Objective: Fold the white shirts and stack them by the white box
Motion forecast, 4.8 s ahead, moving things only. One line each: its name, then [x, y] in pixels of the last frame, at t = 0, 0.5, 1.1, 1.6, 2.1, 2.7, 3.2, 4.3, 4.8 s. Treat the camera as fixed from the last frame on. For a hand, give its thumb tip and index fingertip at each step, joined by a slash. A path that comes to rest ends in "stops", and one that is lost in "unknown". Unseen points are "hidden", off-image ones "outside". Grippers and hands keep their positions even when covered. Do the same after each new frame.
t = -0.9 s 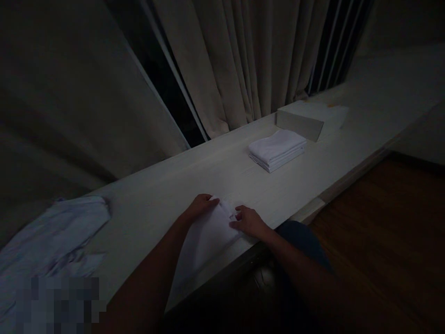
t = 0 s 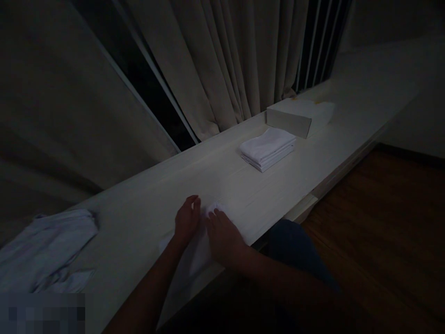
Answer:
folded white shirt: [197, 246] [197, 245] [193, 252] [193, 247] [192, 252] [196, 247] [194, 245] [197, 249] [208, 268]
left hand: [199, 203]/[197, 199] [184, 255]/[180, 238] [176, 290]/[164, 279] [174, 282]/[169, 265] [170, 293]/[171, 269] [176, 273]/[164, 262] [200, 267]/[195, 245] [175, 269]/[177, 273] [175, 284]/[181, 279]
right hand: [208, 236]/[202, 217] [209, 231]/[215, 211] [210, 232]/[215, 213] unknown

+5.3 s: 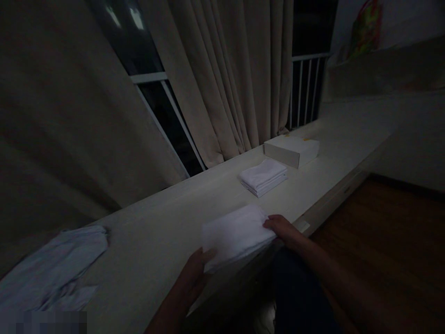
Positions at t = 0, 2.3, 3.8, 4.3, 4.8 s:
folded white shirt: [236, 236] [257, 175] stops
right hand: [266, 227]/[263, 229] [218, 245]/[213, 236] [214, 252]/[211, 244] stops

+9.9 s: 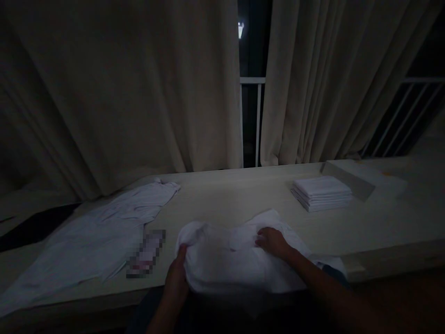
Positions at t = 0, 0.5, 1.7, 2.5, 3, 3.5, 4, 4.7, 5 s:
white long-sleeved collared shirt: [236, 260] [228, 255] [267, 227] [297, 246] [295, 229] [304, 222] [283, 235] [253, 256] [249, 256]
left hand: [190, 247]/[197, 246] [188, 236]/[198, 229] [211, 224]/[214, 220] [265, 242]/[249, 223] [238, 231]/[238, 233] [277, 245]/[263, 234] [195, 200]/[194, 203] [162, 152]/[160, 149] [117, 125]/[122, 124]
right hand: [257, 242]/[257, 237] [249, 220]/[248, 224] [358, 121]/[348, 125] [298, 160]/[289, 155] [320, 143]/[310, 140] [306, 137]/[298, 136] [331, 163]/[323, 161] [344, 165]/[334, 168] [384, 146]/[361, 125]

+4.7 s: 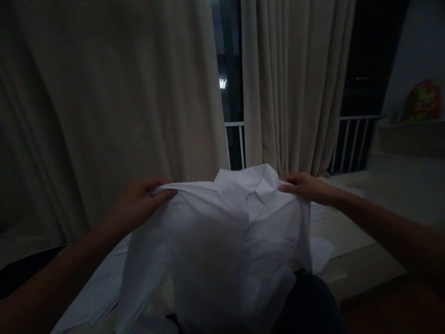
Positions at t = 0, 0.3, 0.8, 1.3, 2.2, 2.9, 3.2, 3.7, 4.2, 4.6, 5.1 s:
white long-sleeved collared shirt: [233, 246] [229, 243] [232, 255] [233, 246] [233, 244] [234, 254] [234, 254] [232, 257] [233, 251] [232, 242] [231, 238]
left hand: [177, 187]/[173, 185] [155, 175]/[152, 173] [157, 192]/[160, 187] [172, 209]/[170, 214] [208, 204]/[201, 200] [225, 285]/[221, 268] [226, 248]/[222, 242] [220, 234]/[217, 233] [226, 217]/[226, 212] [227, 216]/[226, 214] [224, 213]/[224, 212]
right hand: [280, 185]/[280, 186] [291, 174]/[284, 163] [294, 164]/[291, 166] [286, 190]/[284, 191] [254, 193]/[255, 189] [259, 268]/[255, 253] [247, 242]/[248, 233] [242, 220]/[239, 214] [234, 222]/[231, 220] [233, 222]/[229, 221] [238, 212]/[235, 213]

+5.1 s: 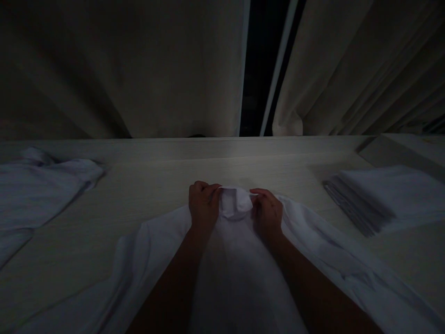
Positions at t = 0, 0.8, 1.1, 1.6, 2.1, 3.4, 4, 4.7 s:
white long-sleeved collared shirt: [236, 274] [241, 278] [242, 278] [244, 277] [244, 277] [236, 278] [229, 292] [238, 323]
left hand: [221, 189]/[221, 186] [226, 193]/[229, 188] [226, 192]/[227, 187] [226, 190]/[228, 189] [234, 194]/[235, 196] unknown
right hand: [258, 198]/[250, 196] [249, 203]/[250, 190] [246, 212]/[249, 200] [249, 206]/[247, 196] [246, 207]/[245, 201] [246, 204]/[241, 201] [255, 202]/[248, 194] [271, 297]/[264, 259]

